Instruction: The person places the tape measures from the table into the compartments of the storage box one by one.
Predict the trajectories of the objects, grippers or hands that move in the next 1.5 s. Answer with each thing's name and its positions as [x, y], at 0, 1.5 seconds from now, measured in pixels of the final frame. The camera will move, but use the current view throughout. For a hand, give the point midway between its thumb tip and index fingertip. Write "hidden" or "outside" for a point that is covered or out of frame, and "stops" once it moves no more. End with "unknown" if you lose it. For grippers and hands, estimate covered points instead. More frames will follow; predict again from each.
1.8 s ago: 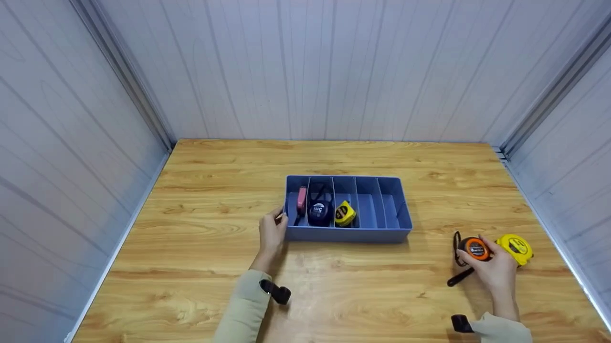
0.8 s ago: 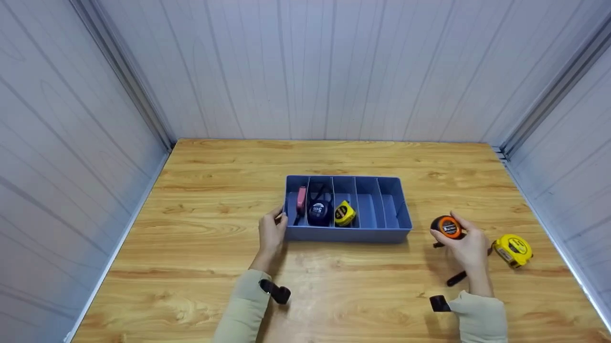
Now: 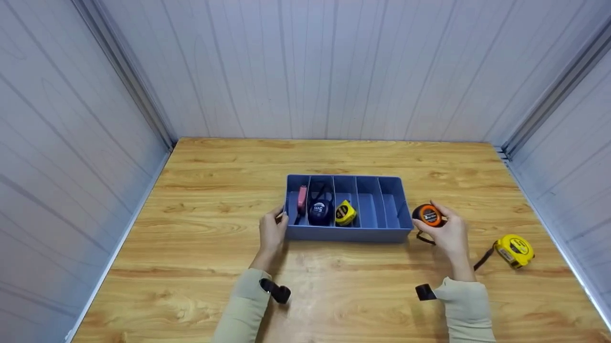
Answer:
orange and black tape measure: [428, 216] [388, 198]
right hand: [420, 209] [379, 191]

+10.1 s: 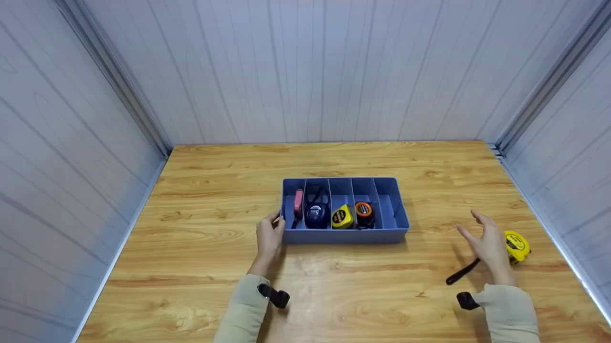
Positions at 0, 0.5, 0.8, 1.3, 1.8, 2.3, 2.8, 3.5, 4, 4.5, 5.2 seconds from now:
round yellow tape measure with black strap: [514, 246] [514, 246] [514, 246] [514, 246] [511, 243] [510, 243] [511, 244] [511, 244] [510, 245] [504, 245] [494, 238]
right hand: [463, 217] [480, 220] [488, 224] [501, 227] [507, 234] [508, 238] [509, 238] [510, 239] [510, 241] [505, 240] [494, 234]

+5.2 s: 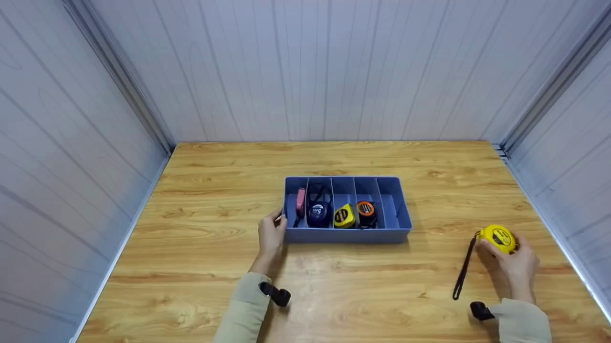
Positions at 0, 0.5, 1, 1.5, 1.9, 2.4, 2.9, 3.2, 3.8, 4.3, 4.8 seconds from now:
round yellow tape measure with black strap: [497, 239] [487, 232] [478, 226] [465, 221] [452, 217] [437, 212] [426, 206] [419, 203] [409, 198] [405, 194] [401, 195]
right hand: [497, 236] [485, 228] [475, 222] [460, 217] [449, 212] [435, 208] [423, 201] [416, 199] [405, 193] [399, 190] [397, 191]

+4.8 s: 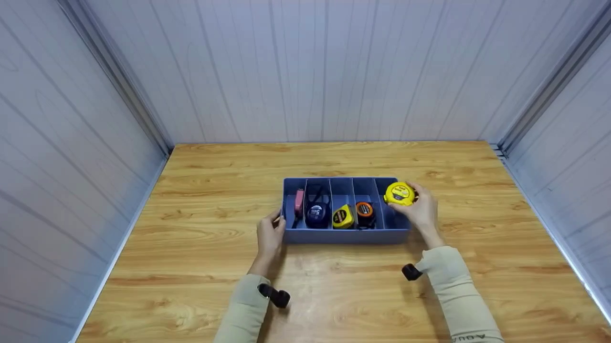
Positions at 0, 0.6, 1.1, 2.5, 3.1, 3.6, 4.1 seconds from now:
right hand: [395, 192] [392, 193] [386, 196] stops

